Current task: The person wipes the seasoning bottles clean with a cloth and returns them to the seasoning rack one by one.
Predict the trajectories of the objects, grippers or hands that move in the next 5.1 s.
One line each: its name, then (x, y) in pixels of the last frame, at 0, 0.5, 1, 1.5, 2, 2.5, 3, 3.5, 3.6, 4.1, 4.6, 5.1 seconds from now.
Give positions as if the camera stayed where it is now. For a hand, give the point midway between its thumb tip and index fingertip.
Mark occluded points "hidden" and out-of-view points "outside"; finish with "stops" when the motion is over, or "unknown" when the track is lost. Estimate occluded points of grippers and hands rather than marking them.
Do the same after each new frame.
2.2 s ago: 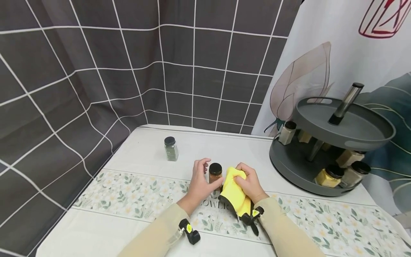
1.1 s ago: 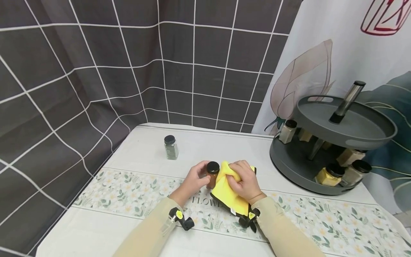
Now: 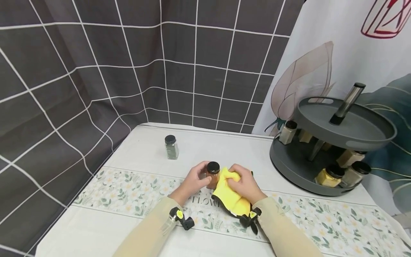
orange spice bottle with black cap: (213, 175) (213, 173) (212, 172) (213, 172) (214, 173) (210, 173) (206, 175) (206, 181) (209, 178) (280, 147) (298, 160) (298, 161)
left hand: (216, 172) (220, 170) (216, 171) (217, 174) (217, 174) (213, 168) (208, 166) (210, 172) (211, 168) (203, 159) stops
right hand: (232, 178) (243, 175) (239, 173) (228, 173) (229, 175) (228, 185) (220, 162) (208, 170) (213, 168) (280, 142) (299, 154) (298, 157)

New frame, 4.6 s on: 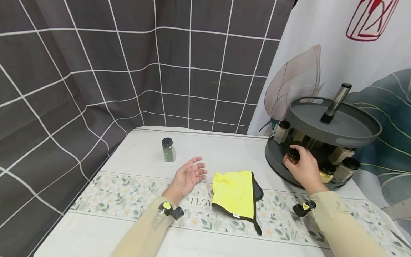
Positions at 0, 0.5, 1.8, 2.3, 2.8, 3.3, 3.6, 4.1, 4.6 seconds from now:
orange spice bottle with black cap: (292, 158) (292, 159) (313, 171) stops
green herb bottle with black cap: (168, 150) (168, 150) (166, 149) (195, 164) (205, 174) (204, 182) (206, 180) (205, 180) (214, 176)
yellow cloth with black trim: (235, 193) (235, 193) (235, 193) (235, 193) (233, 196) (227, 190) (228, 187) (226, 189) (234, 203)
left hand: (200, 161) (199, 161) (167, 146) (200, 164) (210, 173) (216, 178) stops
right hand: (293, 152) (292, 155) (278, 171) (233, 171) (228, 176) (218, 170) (223, 165) (219, 167) (227, 181)

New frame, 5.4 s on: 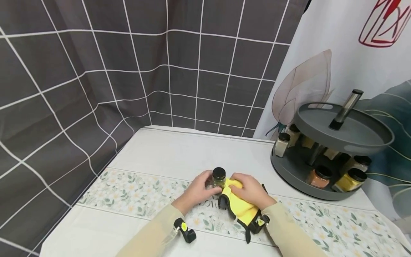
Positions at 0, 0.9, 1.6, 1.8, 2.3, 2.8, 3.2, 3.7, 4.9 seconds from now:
yellow cloth with black trim: (240, 204) (240, 196) (236, 199) (236, 201) (240, 202) (240, 202) (240, 199) (240, 205) (242, 202)
right hand: (232, 186) (241, 175) (235, 179) (232, 183) (237, 185) (238, 185) (239, 180) (232, 186) (240, 186)

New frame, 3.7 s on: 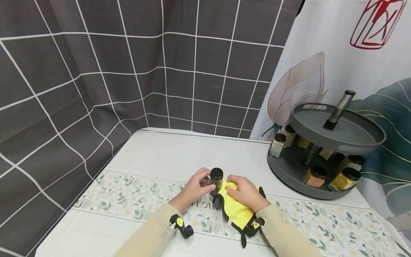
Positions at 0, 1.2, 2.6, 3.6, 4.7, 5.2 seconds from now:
green herb bottle with black cap: (216, 180) (217, 183) (213, 174) (221, 164) (221, 164) (259, 152)
yellow cloth with black trim: (237, 206) (239, 203) (229, 200) (238, 197) (229, 205) (229, 205)
left hand: (218, 181) (218, 182) (221, 176) (225, 163) (224, 167) (218, 163)
right hand: (229, 187) (237, 186) (230, 177) (240, 173) (228, 161) (267, 151)

